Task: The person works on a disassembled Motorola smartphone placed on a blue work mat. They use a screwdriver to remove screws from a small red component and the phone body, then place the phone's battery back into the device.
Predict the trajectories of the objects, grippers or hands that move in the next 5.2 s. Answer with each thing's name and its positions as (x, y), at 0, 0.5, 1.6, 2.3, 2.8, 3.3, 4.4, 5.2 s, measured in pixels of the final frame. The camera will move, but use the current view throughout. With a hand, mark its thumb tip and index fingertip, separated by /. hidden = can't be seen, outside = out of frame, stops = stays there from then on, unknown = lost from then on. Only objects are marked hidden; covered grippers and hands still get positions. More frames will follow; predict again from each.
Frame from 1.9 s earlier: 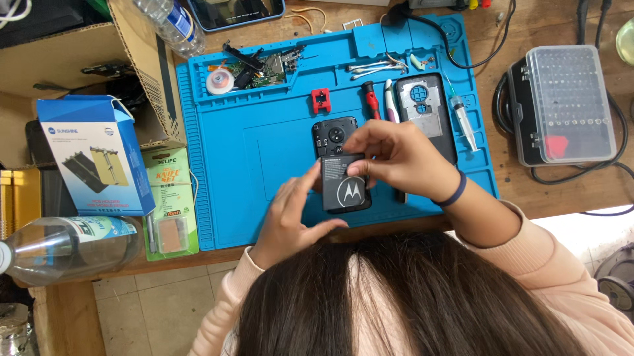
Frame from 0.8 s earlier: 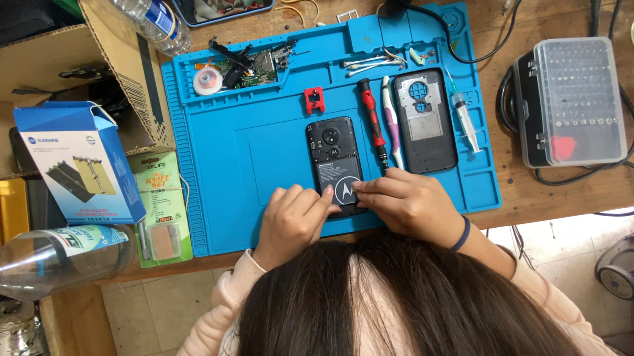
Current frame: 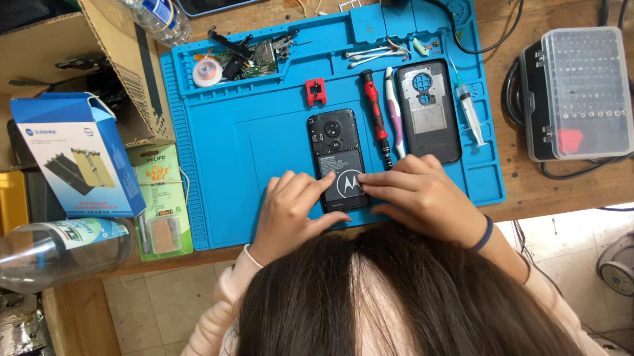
small red magnetizer block: (315, 92) (315, 92) (315, 92) (315, 92) (315, 92) (314, 88) (318, 84) (328, 92)
left hand: (347, 216)/(334, 177) (347, 224)/(336, 213) (320, 210)/(321, 205) outside unknown
right hand: (370, 205)/(368, 191) (368, 213)/(377, 211) (376, 202)/(381, 202) (206, 286)/(207, 282) outside (347, 108)/(338, 108) (341, 96)/(327, 79) (339, 94)/(333, 81)

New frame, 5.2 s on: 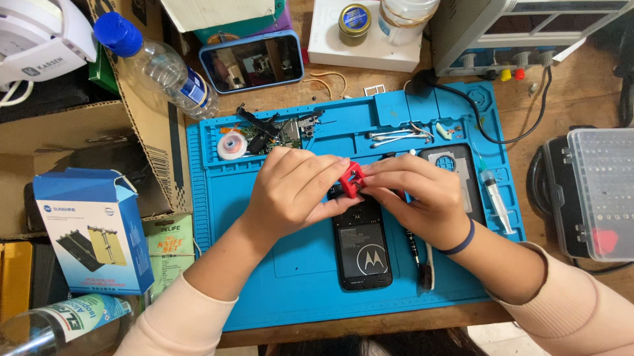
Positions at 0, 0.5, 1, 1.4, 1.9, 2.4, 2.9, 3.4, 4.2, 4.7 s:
small red magnetizer block: (353, 180) (355, 187) (356, 194) (356, 195) (335, 164) (333, 172) stops
red and black screwdriver: (408, 235) (408, 235) (408, 235) (408, 235) (408, 235) (408, 235) (408, 235) (408, 235) (408, 235) (403, 209)
left hand: (359, 196)/(349, 162) (362, 203)/(359, 170) (363, 211)/(360, 179) (363, 212)/(359, 179) (337, 177)/(331, 150) (329, 183)/(325, 152) (363, 183)/(371, 178) (368, 191)/(372, 183) (356, 181)/(358, 184) (350, 180)/(357, 180)
right hand: (366, 187)/(361, 178) (365, 186)/(358, 184) (365, 192)/(363, 197) (366, 190)/(367, 196) (380, 170)/(378, 179) (378, 173)/(375, 177) (383, 175)/(373, 180) (373, 183)/(367, 179) (391, 182)/(400, 170) (394, 188)/(386, 141)

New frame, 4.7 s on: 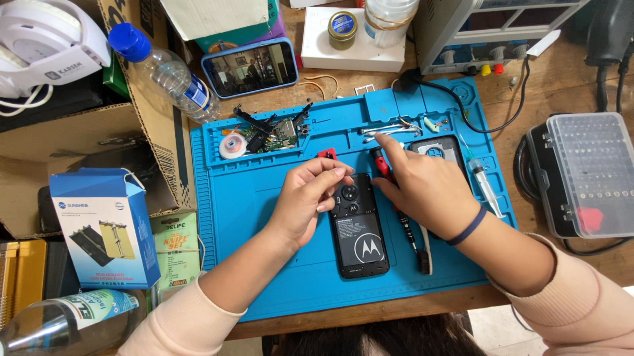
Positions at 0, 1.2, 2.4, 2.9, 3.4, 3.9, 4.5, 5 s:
red and black screwdriver: (395, 196) (411, 139) (412, 138) (410, 138) (411, 137) (409, 137) (408, 136) (412, 126)
left hand: (344, 170)/(351, 170) (316, 157)/(324, 151) (318, 157)/(324, 151) (318, 155)/(324, 149) (316, 154)/(323, 148) (317, 154)/(323, 147) (318, 154)/(324, 148) (322, 157)/(331, 150)
right hand: (386, 178)/(377, 134) (438, 145)/(452, 128) (437, 144)/(445, 129) (434, 142)/(443, 127) (434, 142)/(444, 128) (431, 143)/(441, 128) (428, 143)/(439, 126) (416, 141)/(429, 115)

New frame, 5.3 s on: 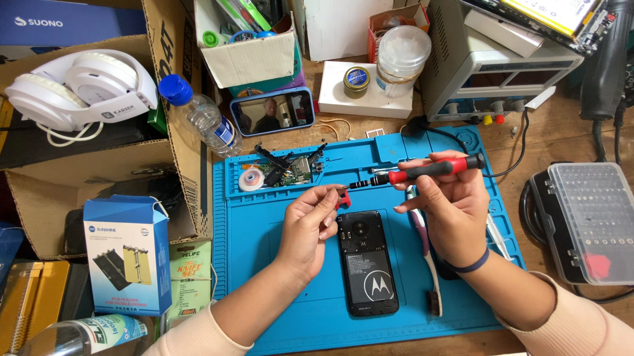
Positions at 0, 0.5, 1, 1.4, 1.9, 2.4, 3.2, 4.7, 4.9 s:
opened black Motorola phone: (368, 263) (368, 263) (364, 258) (365, 263) (364, 262) (363, 262) (363, 237) stops
red and black screwdriver: (417, 172) (426, 173) (432, 240) (438, 305) (435, 309) (434, 308) (436, 310) hidden hidden
left hand: (335, 195)/(344, 188) (328, 189)/(343, 182) (363, 212)/(365, 210) (373, 249)/(367, 233) (373, 249)/(367, 234) (371, 242)/(367, 234) (399, 309)/(428, 288) (418, 320)/(443, 321) (413, 314)/(441, 319)
right hand: (422, 183)/(433, 159) (432, 182)/(445, 156) (422, 245)/(423, 221) (431, 315)/(427, 285) (429, 317)/(432, 295) (428, 319)/(431, 297) (410, 337)/(414, 276) (420, 314)/(412, 294) (427, 320)/(392, 290)

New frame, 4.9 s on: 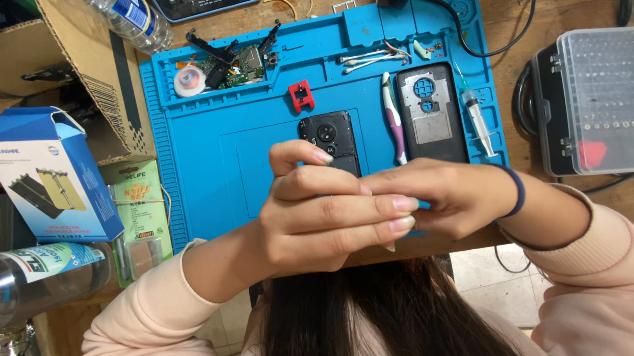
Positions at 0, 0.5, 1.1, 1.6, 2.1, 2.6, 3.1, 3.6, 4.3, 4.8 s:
left hand: (369, 221)/(404, 224) (367, 225)/(405, 227) (367, 224)/(402, 224) (361, 230)/(406, 236) (379, 218)/(408, 234) (362, 227)/(411, 236) (375, 225)/(413, 226) (365, 224)/(408, 227) (374, 225)/(408, 228) (373, 222)/(413, 234)
right hand: (393, 227)/(354, 198) (388, 218)/(376, 218) (383, 214)/(360, 187) (373, 244)/(380, 211) (382, 244)/(385, 210) (390, 241)/(375, 214) (370, 252)/(404, 217) (395, 216)/(391, 224) (393, 211)/(391, 223) (391, 220)/(396, 214)

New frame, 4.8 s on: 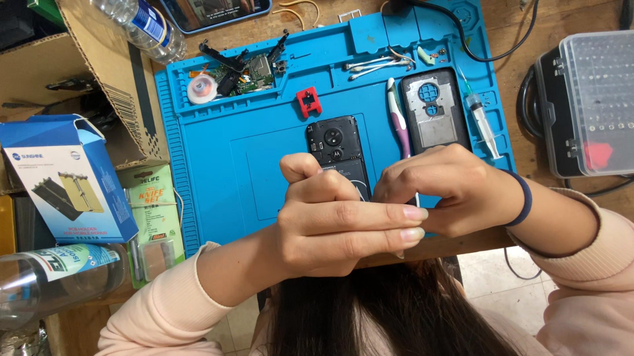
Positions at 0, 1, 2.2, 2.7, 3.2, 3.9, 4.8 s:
small red magnetizer block: (309, 102) (309, 102) (322, 98) (359, 124) (357, 129) (360, 134) (361, 137)
red and black screwdriver: hidden (393, 174) (388, 161) stops
left hand: (377, 219)/(416, 231) (362, 154)/(371, 112) (321, 116)/(312, 86) (358, 133)/(351, 106) (362, 138)/(353, 113) (360, 143)/(357, 119) (366, 151)/(356, 120)
right hand: (394, 219)/(399, 214) (385, 202)/(378, 172) (364, 138)/(363, 108) (374, 140)/(364, 118) (370, 139)/(377, 120) (389, 135)/(363, 136) (379, 137)/(376, 134)

